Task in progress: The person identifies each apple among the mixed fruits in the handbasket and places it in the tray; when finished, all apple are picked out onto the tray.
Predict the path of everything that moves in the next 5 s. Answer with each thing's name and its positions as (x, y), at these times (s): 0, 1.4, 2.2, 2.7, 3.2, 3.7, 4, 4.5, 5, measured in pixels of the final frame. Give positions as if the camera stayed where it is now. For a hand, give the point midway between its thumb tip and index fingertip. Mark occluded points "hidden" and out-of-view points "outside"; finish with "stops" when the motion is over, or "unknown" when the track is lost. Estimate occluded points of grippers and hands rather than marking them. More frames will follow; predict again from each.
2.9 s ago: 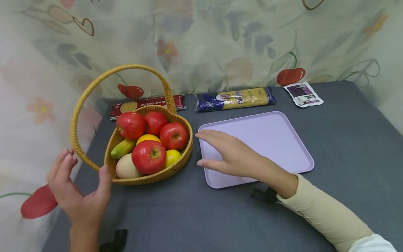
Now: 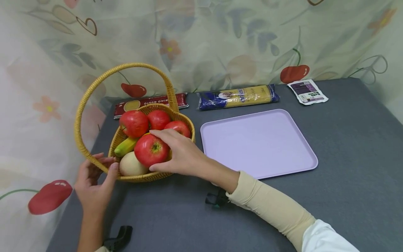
red apple: (152, 150) (180, 114) (200, 107) (206, 116) (210, 126) stops
right hand: (152, 149) (178, 112) (199, 106) (204, 115) (208, 124) (206, 119) (195, 115) (156, 122) (133, 132)

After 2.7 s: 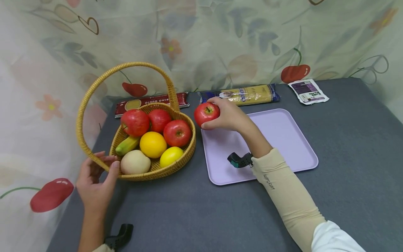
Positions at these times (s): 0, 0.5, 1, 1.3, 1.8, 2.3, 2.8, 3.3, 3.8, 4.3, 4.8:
red apple: (207, 115) (211, 126) stops
red apple: (135, 122) (135, 122) (135, 122) (135, 122) (135, 122) (135, 122) (133, 122) (134, 118) (132, 122) (135, 127) (141, 129)
right hand: (205, 115) (208, 123) (207, 118) (196, 115) (157, 121) (134, 131) (133, 131) (134, 127) (134, 123) (137, 127) (144, 129)

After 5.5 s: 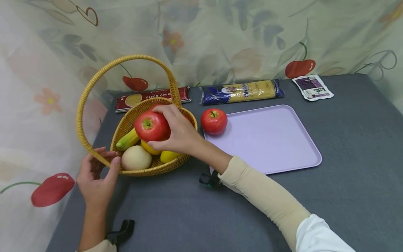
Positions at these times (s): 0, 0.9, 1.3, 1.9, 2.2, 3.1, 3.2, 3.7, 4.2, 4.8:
red apple: (152, 127) (170, 122) (180, 117) (199, 106) (206, 104) (234, 103) (237, 104) (241, 114) stops
right hand: (153, 127) (171, 122) (181, 115) (201, 105) (208, 102) (235, 101) (238, 101) (241, 112) (241, 113) (234, 99)

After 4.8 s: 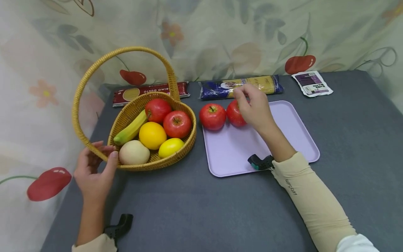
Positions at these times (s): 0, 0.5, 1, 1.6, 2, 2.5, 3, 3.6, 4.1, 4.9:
red apple: (177, 125) (177, 125) (176, 125) (172, 122) (176, 125) (179, 124) (188, 126) (199, 128) (226, 109) (269, 91)
right hand: (234, 95) (177, 123) (174, 123) (172, 121) (174, 122) (177, 120) (187, 125) (199, 126) (225, 107) (268, 87)

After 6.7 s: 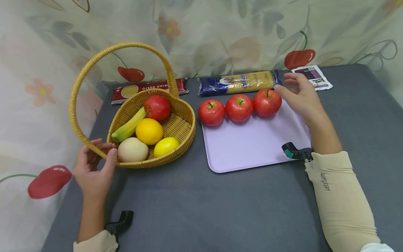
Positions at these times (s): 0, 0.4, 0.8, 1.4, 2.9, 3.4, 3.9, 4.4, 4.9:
red apple: (157, 108) (157, 108) (157, 108) (157, 108) (154, 104) (153, 104) (159, 107) (171, 114) (203, 118)
right hand: (276, 81) (225, 91) (178, 106) (158, 112) (155, 106) (156, 105) (161, 107) (175, 114) (207, 120)

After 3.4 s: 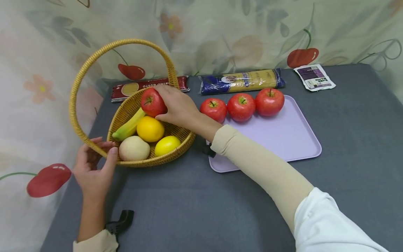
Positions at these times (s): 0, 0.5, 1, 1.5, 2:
red apple: (154, 102) (160, 106) (173, 113) (205, 117) (230, 118)
right hand: (156, 104) (162, 105) (177, 113) (209, 119) (232, 120)

